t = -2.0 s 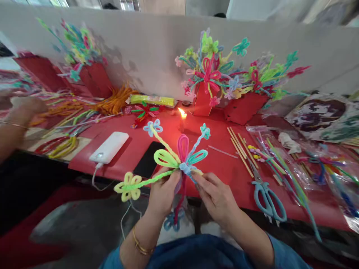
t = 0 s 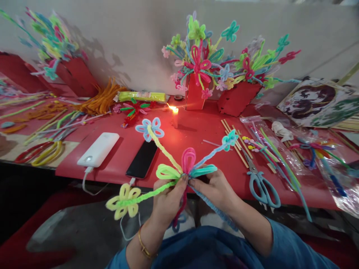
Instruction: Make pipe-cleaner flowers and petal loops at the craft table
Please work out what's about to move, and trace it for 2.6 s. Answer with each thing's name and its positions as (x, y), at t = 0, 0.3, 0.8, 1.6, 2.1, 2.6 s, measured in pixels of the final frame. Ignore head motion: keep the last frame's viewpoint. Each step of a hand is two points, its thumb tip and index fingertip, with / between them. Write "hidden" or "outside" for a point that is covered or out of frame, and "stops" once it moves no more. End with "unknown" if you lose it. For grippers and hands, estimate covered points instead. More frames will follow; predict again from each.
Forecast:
multicolored pipe-cleaner flower with blue stem: (186, 176) (186, 167) (204, 147) (184, 162) (187, 164) (192, 156)
left hand: (186, 176)/(189, 181) (186, 167)/(187, 165) (195, 171)/(190, 157) (185, 161)/(182, 161) (189, 162)/(187, 164) (199, 177)/(201, 174)
right hand: (190, 180)/(186, 178) (189, 169)/(185, 168) (210, 153)/(209, 148) (214, 185)/(212, 191) (191, 200)/(188, 197) (206, 189)/(202, 189)

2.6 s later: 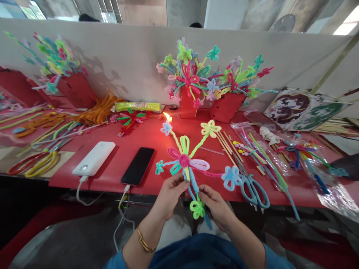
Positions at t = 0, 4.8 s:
multicolored pipe-cleaner flower with blue stem: (185, 161) (194, 180)
right hand: (198, 192)/(195, 193) (209, 168)/(208, 170)

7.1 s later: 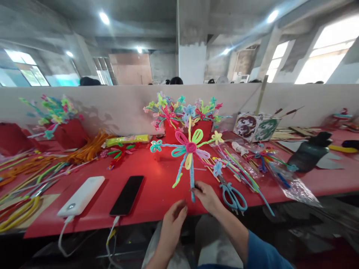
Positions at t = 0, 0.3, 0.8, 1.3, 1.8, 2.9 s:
multicolored pipe-cleaner flower with blue stem: (191, 149) (191, 147) (191, 165) (196, 184) (196, 188) (195, 189)
left hand: (188, 207)/(187, 201) (184, 216)/(185, 212) (170, 212)/(170, 208) (150, 227)/(149, 223) (165, 227)/(166, 233) (166, 222)/(169, 221)
right hand: (192, 188)/(190, 189) (191, 189)/(189, 188) (193, 219)/(189, 215) (200, 248)/(196, 246) (202, 259)/(197, 252) (191, 254)/(190, 248)

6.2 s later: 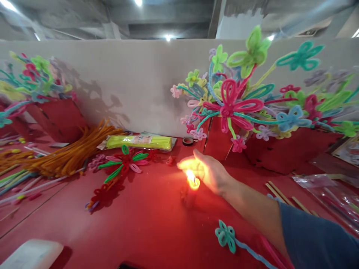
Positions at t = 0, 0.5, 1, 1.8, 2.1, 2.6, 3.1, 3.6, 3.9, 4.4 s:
multicolored pipe-cleaner flower with blue stem: (269, 256) (269, 256) (269, 256) (265, 237) (264, 247) outside outside outside outside outside

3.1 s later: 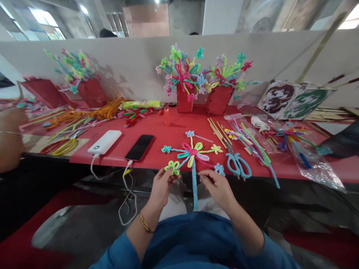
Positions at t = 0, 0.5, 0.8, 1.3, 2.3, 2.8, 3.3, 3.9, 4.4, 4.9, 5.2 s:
multicolored pipe-cleaner flower with blue stem: (193, 153) (194, 154) (195, 154) (196, 153) (199, 151) (193, 152) (199, 156) (196, 176) (203, 170) (201, 162) (200, 165)
left hand: (173, 168)/(173, 169) (171, 164)/(172, 166) (174, 163)/(175, 166) (176, 163)/(177, 166) (177, 172)/(179, 170) (177, 170)/(180, 155) (188, 168)/(195, 165) (191, 182)/(191, 182) (183, 186)/(187, 177) (189, 181)/(188, 165) (186, 174)/(188, 163)
right hand: (201, 176)/(197, 175) (177, 166)/(173, 160) (178, 167)/(177, 170) (179, 166)/(179, 169) (181, 138)/(180, 138) (178, 130)/(178, 129) (184, 138)/(187, 136) (179, 171)/(178, 164) (198, 149)/(201, 156) (203, 135)/(207, 144) (199, 139)/(202, 145)

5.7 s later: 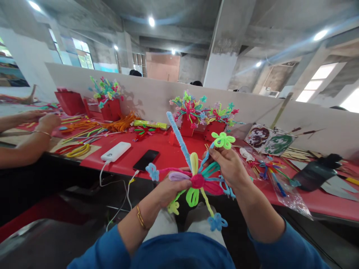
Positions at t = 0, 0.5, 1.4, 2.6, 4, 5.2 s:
multicolored pipe-cleaner flower with blue stem: (197, 181) (194, 184) (192, 187) (196, 189) (194, 189) (198, 199)
left hand: (192, 184)/(195, 173) (198, 176)/(196, 174) (198, 178)/(197, 178) (202, 179)/(199, 181) (199, 179)/(198, 177) (204, 188)/(205, 189)
right hand: (208, 149)/(207, 156) (207, 156)/(209, 158) (207, 172)/(207, 175) (214, 165)/(211, 166) (228, 159)/(218, 150) (230, 159)/(229, 163)

